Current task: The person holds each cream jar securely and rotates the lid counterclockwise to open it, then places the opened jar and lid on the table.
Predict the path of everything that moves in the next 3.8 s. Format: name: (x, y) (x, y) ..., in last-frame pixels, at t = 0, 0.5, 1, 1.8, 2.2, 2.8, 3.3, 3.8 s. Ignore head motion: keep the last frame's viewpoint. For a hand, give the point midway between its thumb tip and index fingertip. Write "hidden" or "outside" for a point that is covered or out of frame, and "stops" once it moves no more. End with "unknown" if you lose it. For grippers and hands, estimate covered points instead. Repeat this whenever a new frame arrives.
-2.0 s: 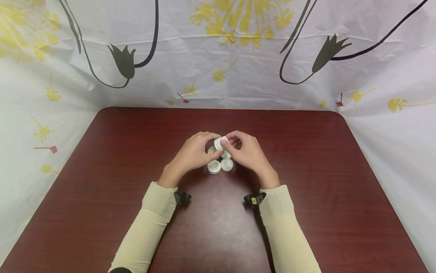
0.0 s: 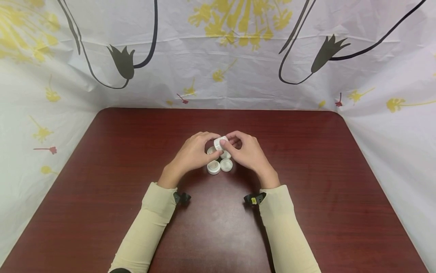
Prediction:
small white cream jar: (217, 146) (218, 146) (217, 146) (216, 146) (215, 146) (216, 166) (218, 177) (214, 181)
round white jar lid: (223, 143) (223, 144) (223, 143) (223, 143) (222, 142) (232, 159) (234, 173) (232, 175)
left hand: (225, 145) (226, 145) (226, 146) (225, 145) (223, 145) (222, 167) (224, 179) (220, 183)
right hand: (228, 141) (230, 141) (229, 141) (226, 142) (225, 141) (235, 160) (237, 175) (238, 178)

